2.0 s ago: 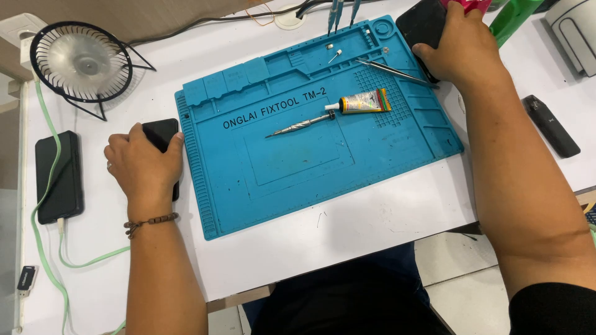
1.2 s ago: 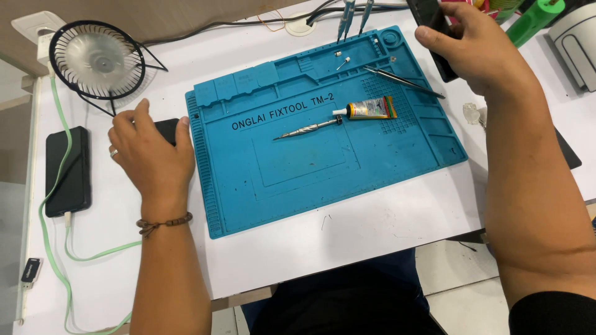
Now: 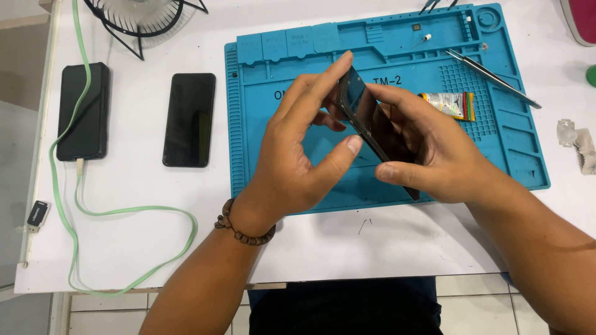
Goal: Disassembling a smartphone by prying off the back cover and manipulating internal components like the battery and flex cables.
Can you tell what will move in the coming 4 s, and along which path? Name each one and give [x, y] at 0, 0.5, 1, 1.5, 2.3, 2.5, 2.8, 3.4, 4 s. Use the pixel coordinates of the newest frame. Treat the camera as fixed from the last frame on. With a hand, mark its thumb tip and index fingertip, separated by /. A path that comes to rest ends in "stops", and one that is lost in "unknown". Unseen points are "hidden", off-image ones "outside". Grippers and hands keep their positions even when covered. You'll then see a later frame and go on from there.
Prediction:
black smartphone with back cover: [374, 128] [371, 124] [372, 118] [373, 114] [373, 113] [373, 111] [370, 113] [369, 110] [376, 105]
left hand: [355, 137]/[348, 61] [345, 141]/[345, 60] [339, 137]/[345, 61] [335, 132]/[346, 61] [335, 129]/[345, 65] [337, 127]/[346, 65] [336, 126]/[343, 65] [341, 130]/[340, 62] [355, 138]/[371, 131]
right hand: [379, 171]/[368, 89] [367, 171]/[368, 82] [359, 168]/[377, 73] [355, 164]/[389, 69] [355, 163]/[391, 68] [354, 160]/[391, 68] [350, 158]/[390, 68] [347, 155]/[388, 70] [366, 138]/[391, 61]

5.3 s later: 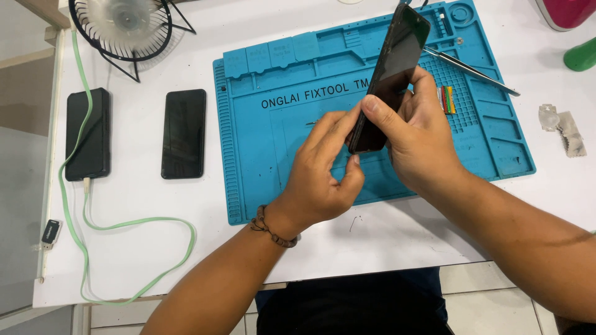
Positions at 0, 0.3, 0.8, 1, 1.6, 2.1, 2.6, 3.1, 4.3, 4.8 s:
black smartphone with back cover: [389, 79] [386, 80] [388, 78] [390, 78] [395, 76] [394, 79] [366, 98] [339, 125] [347, 115] [355, 114]
left hand: [353, 159]/[363, 105] [355, 156]/[363, 107] [354, 155]/[364, 109] [352, 154]/[362, 110] [348, 152]/[362, 111] [354, 155]/[364, 112] [327, 139]/[330, 95] [300, 130]/[307, 88] [298, 127]/[310, 95] [304, 129]/[319, 101]
right hand: [371, 101]/[389, 75] [373, 97]/[381, 84] [376, 94]/[383, 97] [375, 95]/[384, 93] [378, 96]/[388, 91] [383, 95]/[388, 98] [350, 138]/[360, 83] [332, 170]/[337, 96] [348, 155]/[355, 80] [365, 157]/[363, 82]

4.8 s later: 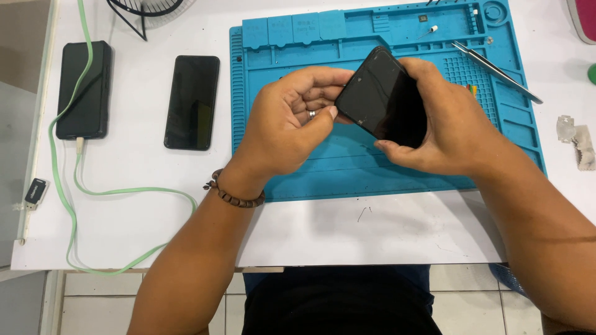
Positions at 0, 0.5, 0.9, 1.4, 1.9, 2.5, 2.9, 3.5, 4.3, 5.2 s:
black smartphone with back cover: [386, 100] [388, 102] [370, 90] [351, 88] [381, 110] [378, 121] [393, 121] [395, 123] [379, 128] [379, 125]
glue tube: [470, 90] [470, 90] [470, 90] [436, 87] [438, 77] stops
thin metal razor blade: [565, 128] [565, 128] [565, 128] [565, 128] [565, 128] [569, 126] [571, 125] outside [409, 122] [402, 122]
left hand: [335, 108]/[356, 79] [338, 111]/[353, 84] [360, 98]/[362, 74] [339, 88]/[348, 67] [369, 117]/[368, 110] [374, 126]/[370, 120] [381, 127]/[382, 119] [382, 130]/[388, 122] [336, 140]/[352, 144] [376, 140]/[358, 135]
right hand: [386, 147]/[396, 68] [389, 146]/[395, 70] [364, 142]/[385, 66] [428, 102]/[424, 75] [423, 91]/[393, 79] [563, 123]/[595, 116] [566, 128]/[578, 133] [578, 85]/[593, 76] [406, 130]/[411, 123] [403, 126]/[405, 122]

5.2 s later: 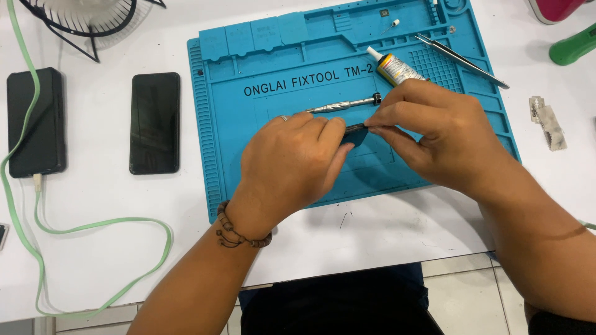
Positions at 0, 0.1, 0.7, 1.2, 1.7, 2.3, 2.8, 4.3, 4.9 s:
black smartphone with back cover: [348, 130] [348, 129] [348, 131] [349, 134] [353, 151] [359, 150] [358, 150] [314, 133] [322, 142]
thin metal razor blade: [370, 126] [369, 124] [374, 123] [391, 124] [382, 143] [378, 145] [368, 145] [328, 130] [334, 143]
left hand: [348, 145]/[328, 142] [347, 139]/[327, 142] [348, 139]/[327, 143] [359, 137]/[352, 134] [363, 155]/[362, 142] [358, 151]/[363, 146] [358, 151]/[362, 146] [321, 140]/[327, 121] [325, 145]/[337, 131]
right hand: [372, 129]/[373, 125] [375, 125]/[373, 123] [371, 126]/[372, 122] [386, 128]/[382, 119] [384, 148]/[383, 145] [385, 144]/[381, 141] [387, 147]/[381, 146] [348, 115]/[346, 124] [355, 124]/[348, 131]

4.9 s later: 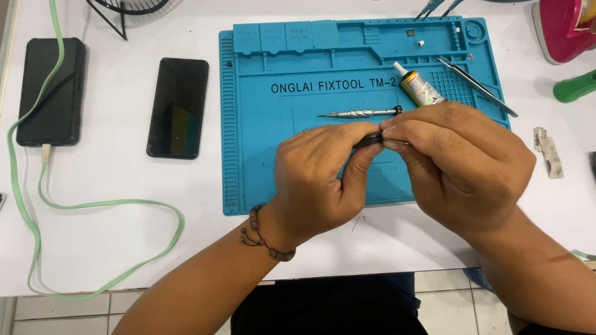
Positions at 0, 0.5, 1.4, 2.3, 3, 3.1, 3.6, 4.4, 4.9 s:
black smartphone with back cover: [367, 140] [367, 140] [363, 131] [368, 139] [360, 130] [354, 129] [353, 135] [345, 132] [338, 133]
thin metal razor blade: [391, 140] [383, 138] [401, 130] [401, 136] [391, 126] [387, 124] [392, 131] [391, 132] [385, 136]
left hand: [372, 144]/[380, 132] [373, 143]/[380, 134] [363, 139]/[370, 120] [378, 146]/[385, 130] [379, 134]/[383, 123] [375, 133]/[377, 122] [384, 141]/[377, 127] [340, 127]/[351, 125] [357, 126]/[369, 130]
right hand: [403, 127]/[392, 134] [395, 139]/[388, 135] [400, 127]/[399, 123] [422, 130]/[409, 135] [397, 132]/[397, 126] [395, 130]/[390, 123] [404, 130]/[399, 128] [394, 135]/[387, 129] [386, 135]/[382, 139]

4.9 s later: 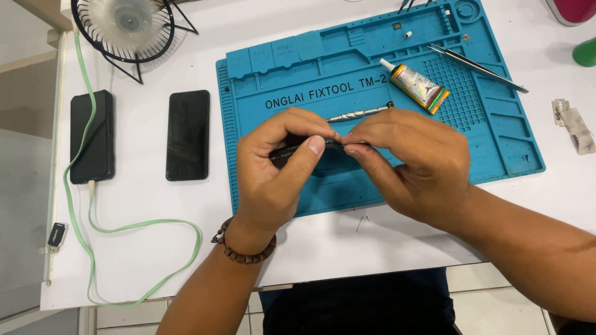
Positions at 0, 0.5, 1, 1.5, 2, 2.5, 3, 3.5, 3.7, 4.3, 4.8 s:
black smartphone with back cover: [303, 147] [310, 158] [306, 157] [305, 155] [307, 144] [321, 132] [318, 173] [311, 174] [312, 176] [315, 176] [316, 163]
thin metal razor blade: [350, 142] [359, 149] [355, 150] [350, 144] [350, 136] [351, 119] [359, 161] [347, 165] [347, 168] [345, 164] [355, 147]
left hand: [318, 138]/[332, 140] [332, 149]/[338, 153] [329, 146]/[336, 150] [329, 143]/[334, 149] [332, 135]/[338, 132] [312, 124]/[327, 114] [314, 176]/[337, 159] [309, 180]/[332, 161] [310, 182]/[333, 160] [313, 181]/[335, 162] [297, 173]/[322, 155]
right hand: [350, 142]/[348, 145] [360, 147]/[355, 148] [358, 148]/[355, 150] [353, 148]/[349, 146] [349, 137]/[346, 133] [356, 123]/[355, 120] [358, 163]/[354, 156] [348, 165]/[346, 160] [348, 168]/[344, 162] [350, 166]/[347, 162] [362, 150]/[358, 149]

